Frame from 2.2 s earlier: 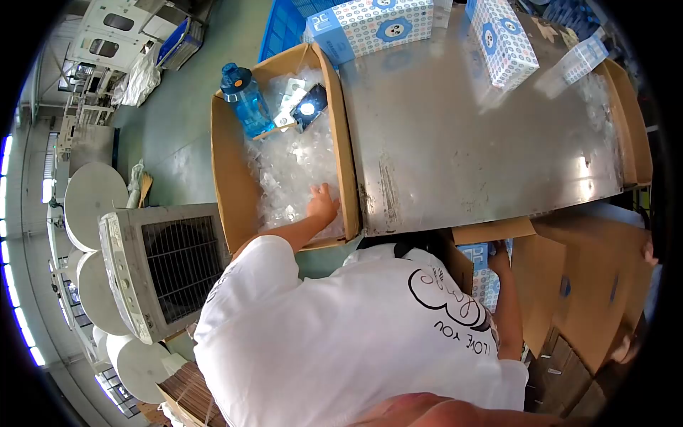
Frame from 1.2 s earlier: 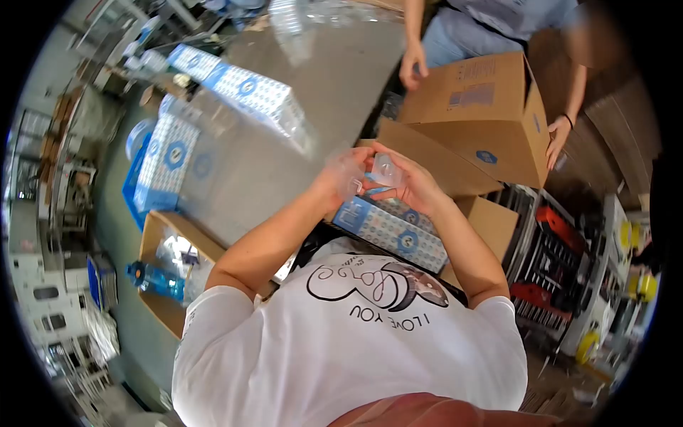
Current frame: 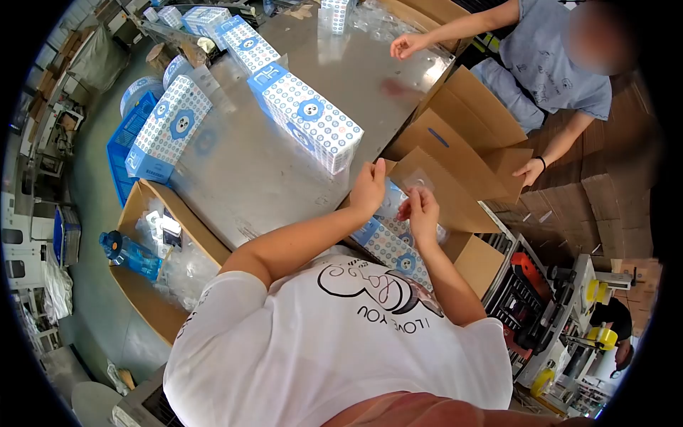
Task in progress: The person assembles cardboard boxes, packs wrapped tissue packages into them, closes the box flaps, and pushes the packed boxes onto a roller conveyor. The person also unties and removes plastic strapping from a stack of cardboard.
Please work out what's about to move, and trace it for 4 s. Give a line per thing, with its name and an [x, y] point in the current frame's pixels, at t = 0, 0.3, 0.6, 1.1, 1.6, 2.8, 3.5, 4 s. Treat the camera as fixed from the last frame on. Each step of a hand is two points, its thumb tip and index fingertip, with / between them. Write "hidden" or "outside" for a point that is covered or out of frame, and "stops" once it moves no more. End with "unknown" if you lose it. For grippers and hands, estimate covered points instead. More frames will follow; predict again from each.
brown cardboard box: [427, 230] [427, 230] [427, 230] [427, 230] [427, 230] [427, 230] [455, 245] [469, 258]
blue and white tissue package: [306, 115] [306, 115] [306, 115] [241, 161] [267, 156] [402, 230] [440, 248] [440, 248]
blue and white tissue package: [248, 45] [248, 45] [248, 45] [248, 45] [306, 95] [430, 206] [457, 230] [457, 230]
clear plastic hooks: [416, 187] [448, 200] hidden hidden hidden hidden hidden hidden
left hand: [381, 161]/[380, 173] [407, 171]/[394, 177] [339, 183]/[340, 169] [198, 205]/[194, 188] [243, 168]/[253, 139] [403, 235]/[426, 224] [420, 181]/[418, 171] [441, 237]/[445, 225]
right hand: [414, 190]/[405, 191] [445, 202]/[440, 205] [357, 188]/[354, 180] [241, 147]/[227, 102] [314, 99]/[320, 60] [436, 234]/[442, 214] [469, 268]/[489, 259] [467, 278]/[491, 247]

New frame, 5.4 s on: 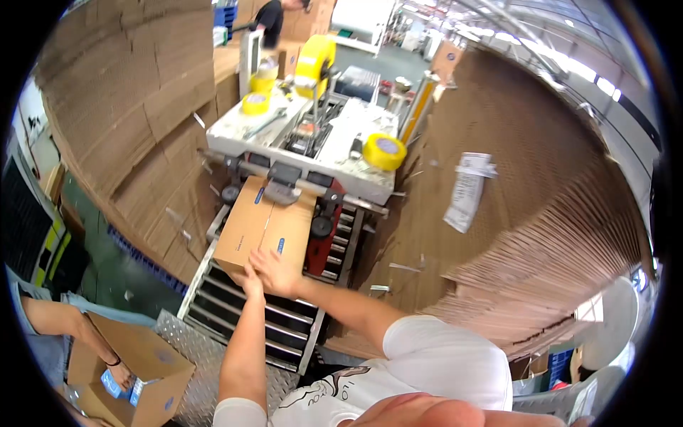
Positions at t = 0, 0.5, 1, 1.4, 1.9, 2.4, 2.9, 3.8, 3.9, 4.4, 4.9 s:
brown cardboard box: [267, 226] [285, 383] hidden hidden hidden hidden hidden hidden hidden hidden hidden
brown cardboard box: hidden hidden [620, 299] hidden hidden outside hidden hidden hidden outside outside
left hand: [247, 264]/[233, 268] [309, 396]/[304, 397] [296, 390]/[282, 377] unknown
right hand: [262, 277]/[253, 257] [500, 363]/[524, 363] unknown

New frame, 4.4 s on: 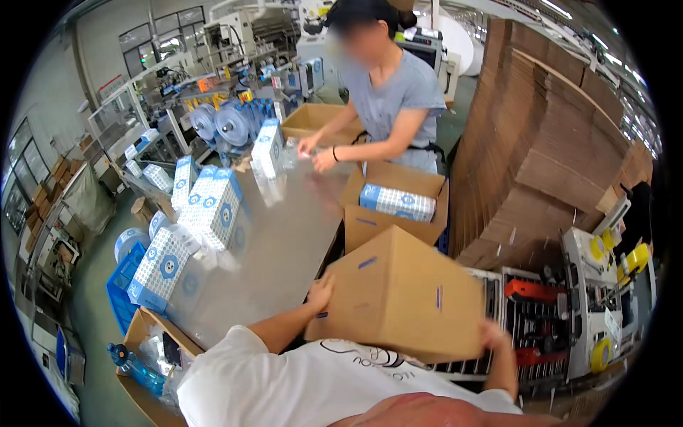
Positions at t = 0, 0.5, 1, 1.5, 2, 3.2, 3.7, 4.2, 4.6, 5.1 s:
brown cardboard box: [397, 299] [391, 308] [401, 312] [357, 300] [269, 268] stops
blue and white tissue package: hidden hidden hidden hidden hidden [212, 265] [186, 288] [178, 228] [360, 296] [356, 318]
blue and white tissue package: hidden hidden hidden hidden hidden [194, 204] [210, 220] [281, 256] [329, 251] [343, 307]
left hand: [332, 275]/[327, 270] [359, 289]/[356, 270] [343, 315]/[347, 296] [254, 297]/[249, 279] [254, 300]/[247, 284] [254, 314]/[244, 290] [222, 313]/[222, 280] [182, 245]/[197, 236] [353, 319]/[365, 287] [337, 334]/[337, 333]
right hand: [480, 317]/[474, 321] [416, 324]/[419, 304] [437, 328]/[457, 316] [409, 325]/[416, 309] [280, 307]/[275, 290] [266, 280]/[265, 282] [243, 230]/[233, 203] [274, 244]/[269, 213] [374, 281]/[357, 237] [362, 324]/[354, 315]

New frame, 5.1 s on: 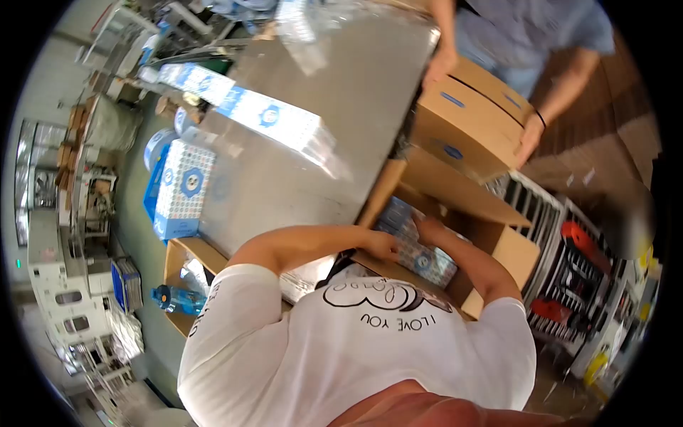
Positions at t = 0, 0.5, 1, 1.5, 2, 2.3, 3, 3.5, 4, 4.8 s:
blue and white tissue package: [422, 259] [337, 245] hidden hidden hidden hidden hidden hidden hidden hidden
blue and white tissue package: [272, 120] [251, 174] [222, 197] [257, 153] [426, 271] [418, 269] hidden hidden hidden hidden
blue and white tissue package: [201, 82] [201, 82] [284, 93] [324, 83] [455, 221] [436, 201] hidden hidden hidden hidden
clear plastic hooks: hidden hidden hidden hidden hidden hidden [274, 340] [276, 337] [216, 308] [285, 253]
left hand: [393, 260]/[393, 253] [240, 191]/[217, 160] [215, 218]/[191, 184] [248, 209]/[257, 176] [399, 283]/[424, 262] [403, 292]/[407, 271] [283, 353]/[264, 333] [285, 357]/[267, 337] [224, 321]/[199, 302] [221, 247]/[219, 234]
right hand: [421, 238]/[413, 223] [263, 172]/[242, 139] [278, 130]/[256, 102] [311, 137]/[289, 96] [451, 233]/[438, 207] [434, 213]/[421, 189] [287, 335]/[263, 327] [290, 335]/[273, 327] [217, 310]/[218, 300] [281, 230]/[277, 233]

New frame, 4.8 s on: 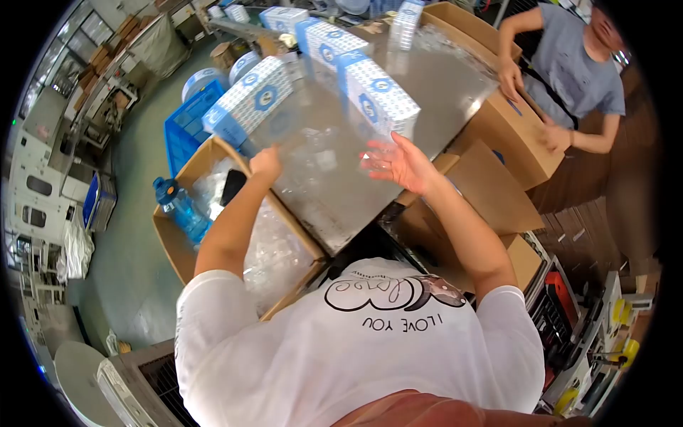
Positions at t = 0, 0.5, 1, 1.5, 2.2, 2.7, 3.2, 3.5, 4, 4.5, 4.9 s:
brown cardboard box: [470, 224] [470, 224] [470, 224] [470, 224] [470, 224] [470, 224] [470, 224] [470, 224] [470, 224] [484, 225] [523, 244]
blue and white tissue package: [379, 96] [379, 96] [379, 96] [379, 96] [379, 96] [389, 139] [435, 150] [498, 216] [462, 225] [500, 255] [500, 255]
blue and white tissue package: [331, 43] [331, 43] [331, 43] [331, 43] [331, 43] [385, 72] [401, 77] [498, 90] [495, 199] [519, 238] [519, 238]
left hand: [275, 158]/[277, 147] [320, 142]/[317, 121] [324, 128]/[320, 122] [327, 103]/[319, 108] [439, 139]/[441, 137] [377, 126]/[409, 107] [417, 138]/[428, 107] [480, 213]/[503, 191] [466, 217]/[485, 203] [450, 167]/[432, 163] [503, 245]/[507, 226]
right hand: [394, 132]/[372, 143] [461, 223]/[462, 212] [379, 129]/[375, 123] [432, 134]/[428, 129] [504, 162]/[500, 156] [419, 82]/[417, 59] [427, 84]/[412, 52] [534, 128]/[555, 85] [490, 212]/[495, 191] [527, 280]/[526, 287] [501, 271]/[527, 255]

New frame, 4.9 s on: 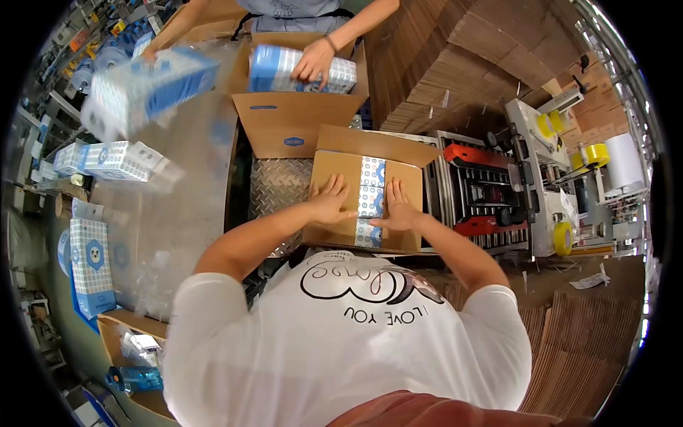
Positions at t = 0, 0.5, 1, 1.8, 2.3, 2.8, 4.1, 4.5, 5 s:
brown cardboard box: [368, 194] [386, 187] [448, 158] [542, 181] [525, 215] [525, 215] hidden hidden hidden
left hand: [351, 205]/[346, 178] [333, 181]/[318, 159] [370, 179]/[346, 157] [461, 201]/[451, 186] [360, 229]/[357, 206] [350, 229]/[352, 211] [333, 153]/[314, 155] [320, 114]/[277, 80] [300, 171]/[281, 167]
right hand: [377, 220]/[394, 181] [398, 189]/[417, 156] [432, 162]/[436, 148] [478, 224]/[473, 215] unknown

